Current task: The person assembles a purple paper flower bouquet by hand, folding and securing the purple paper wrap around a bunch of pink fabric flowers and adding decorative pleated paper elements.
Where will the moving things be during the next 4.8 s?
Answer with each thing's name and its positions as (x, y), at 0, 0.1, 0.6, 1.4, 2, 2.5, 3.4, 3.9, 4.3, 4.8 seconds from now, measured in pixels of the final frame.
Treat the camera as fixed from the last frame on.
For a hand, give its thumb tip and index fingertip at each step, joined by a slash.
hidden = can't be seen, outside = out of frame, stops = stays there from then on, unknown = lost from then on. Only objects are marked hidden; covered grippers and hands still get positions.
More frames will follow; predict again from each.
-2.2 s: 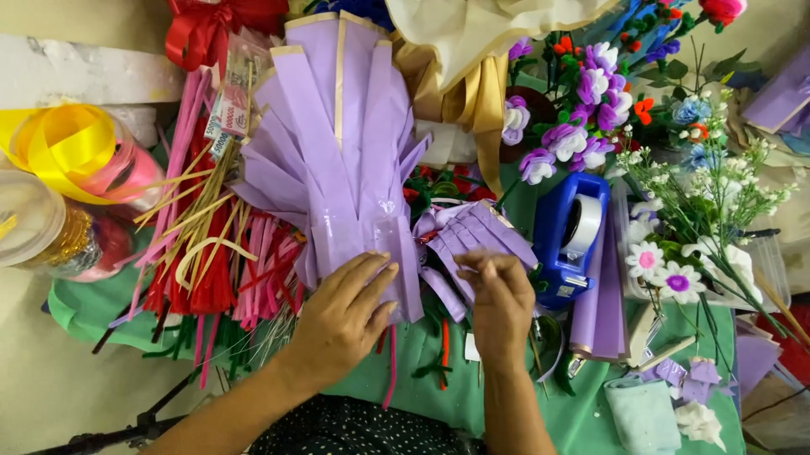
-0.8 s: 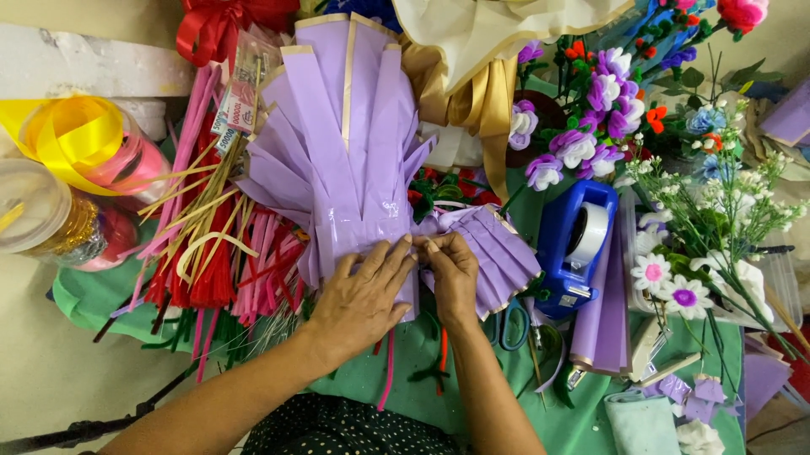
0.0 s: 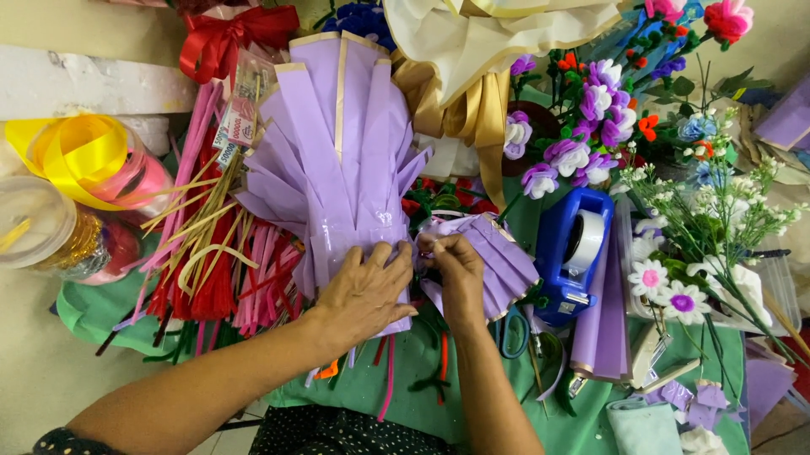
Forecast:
strip of clear tape: (416, 243) (414, 242) (417, 252) (421, 256) (408, 260) (406, 265) (401, 241) (401, 244) hidden hidden
left hand: (416, 311)/(407, 263) (414, 312)/(405, 265) (407, 315)/(405, 265) (404, 318)/(405, 268) stops
right hand: (435, 244)/(434, 246) (426, 250)/(425, 253) (438, 250)/(433, 251) (446, 252)/(437, 253) (431, 258)/(426, 260) (432, 268)/(426, 269) (403, 248)/(405, 255) stops

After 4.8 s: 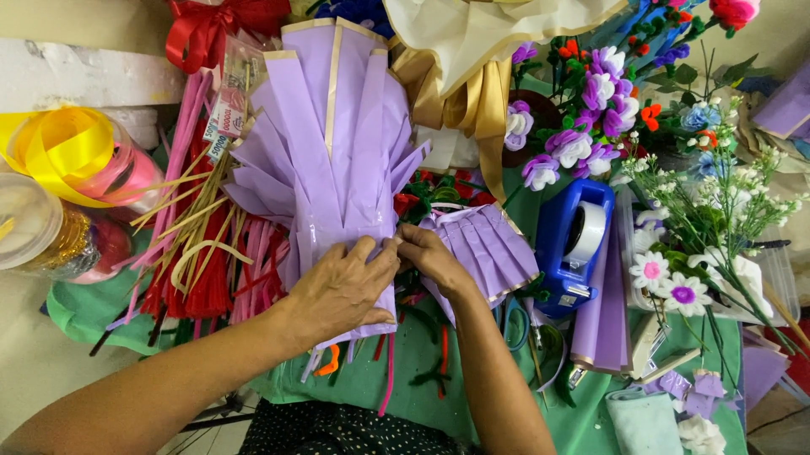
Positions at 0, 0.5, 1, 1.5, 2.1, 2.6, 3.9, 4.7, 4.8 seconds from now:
purple paper-wrapped bouquet with gold trim: (330, 173) (334, 170) (330, 175) (332, 178) (338, 179) (347, 177) (341, 184) stops
left hand: (393, 320)/(391, 259) (401, 312)/(402, 247) (379, 283)/(411, 239) (372, 274)/(407, 243) (309, 294)/(277, 247) (336, 312)/(279, 255) (346, 314)/(329, 295) (335, 307)/(336, 310) (331, 304)/(332, 306)
right hand: (393, 241)/(391, 249) (401, 243)/(398, 244) (400, 271)/(386, 252) (398, 295)/(392, 261) (414, 310)/(415, 270) (418, 305)/(419, 278) (347, 346)/(338, 300) (324, 348)/(326, 306) (318, 352)/(324, 306)

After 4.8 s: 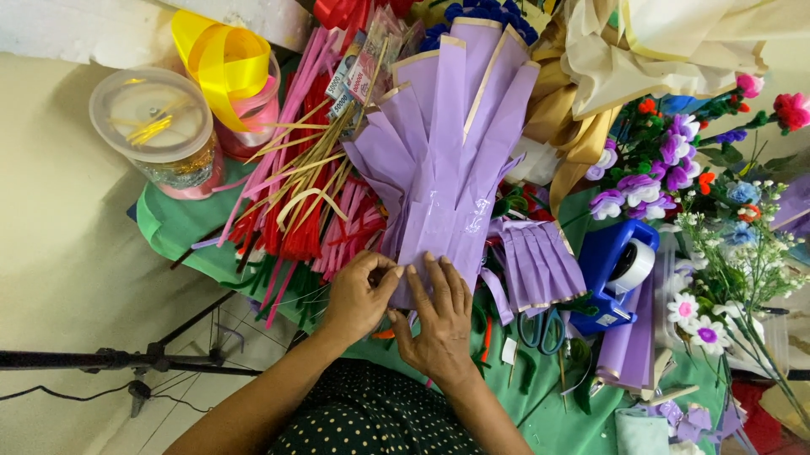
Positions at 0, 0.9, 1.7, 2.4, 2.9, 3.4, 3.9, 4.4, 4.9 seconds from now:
left hand: (399, 270)/(395, 272) (388, 244)/(397, 223) (402, 255)/(403, 236) (401, 243)/(405, 244) (399, 247)/(401, 223) (415, 261)/(416, 231) (426, 274)/(418, 228) (431, 273)/(421, 228) (434, 272)/(423, 230)
right hand: (391, 309)/(410, 268) (412, 271)/(410, 243) (411, 271)/(410, 243) (407, 273)/(407, 245) (404, 276)/(407, 244) (421, 273)/(418, 244) (574, 277)/(584, 252) (630, 286)/(634, 300) (637, 287)/(640, 296)

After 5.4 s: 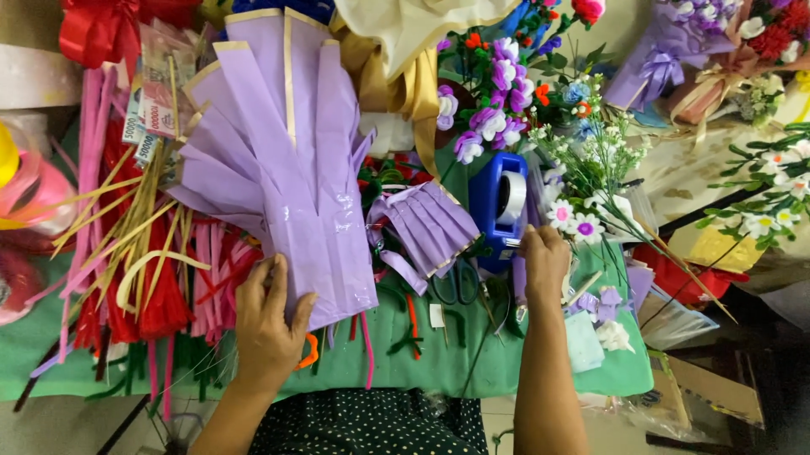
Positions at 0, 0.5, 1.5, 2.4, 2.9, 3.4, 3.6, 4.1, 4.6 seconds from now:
right hand: (530, 229)/(522, 246) (521, 244)/(518, 261) (506, 253)/(508, 266) stops

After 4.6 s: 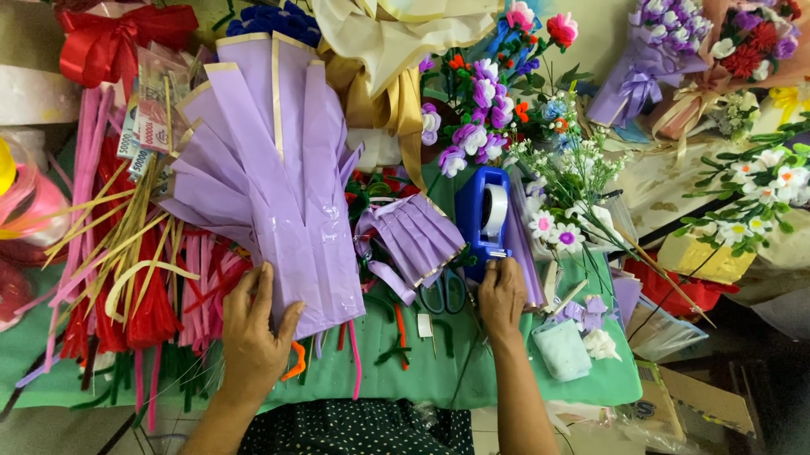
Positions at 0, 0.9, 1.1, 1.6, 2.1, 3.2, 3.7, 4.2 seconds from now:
purple paper-wrapped bouquet with gold trim: (278, 185) (261, 196) (250, 200) (234, 198) (235, 200) (236, 200) (227, 201) (226, 196)
strip of clear tape: hidden hidden hidden (239, 274) (251, 278) (255, 285) hidden hidden
left hand: (302, 306)/(266, 265) (286, 312)/(254, 279) (276, 314)/(249, 283) (275, 313)/(241, 285) (275, 317)/(238, 287) (272, 318)/(244, 294) stops
right hand: (495, 265)/(498, 276) (464, 287)/(465, 284) (382, 280)/(378, 279) (263, 261)/(260, 273) (257, 263)/(257, 275) (254, 268)/(250, 269) (244, 276)/(230, 279) (228, 302)/(233, 282)

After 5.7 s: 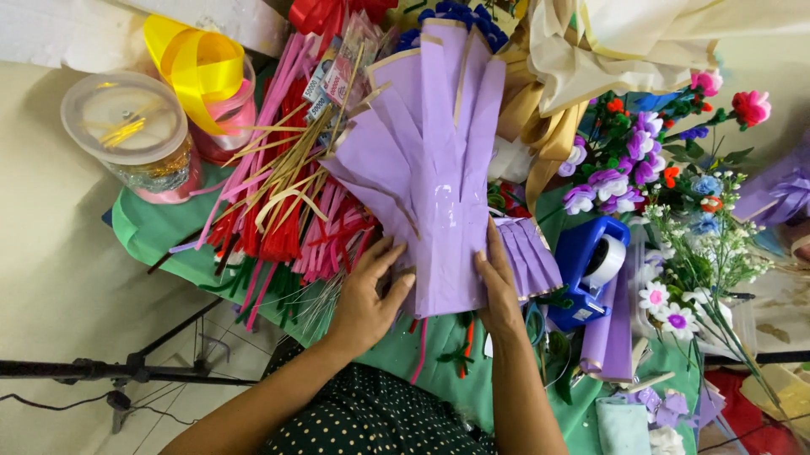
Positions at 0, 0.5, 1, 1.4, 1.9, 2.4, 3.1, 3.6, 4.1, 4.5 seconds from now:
purple paper-wrapped bouquet with gold trim: (428, 164) (431, 149) (419, 152) (436, 155) (433, 152) stops
left hand: (413, 279)/(405, 243) (449, 305)/(426, 251) (441, 287)/(423, 238) (445, 286)/(432, 235) (442, 286)/(428, 234) stops
right hand: (482, 255)/(494, 221) (481, 246)/(471, 210) (468, 243)/(477, 211) (623, 309)/(622, 312) (603, 298)/(603, 303) (611, 296)/(605, 307) (610, 314)/(597, 325) (593, 325)/(589, 336) (589, 325)/(589, 343) (588, 325)/(588, 334)

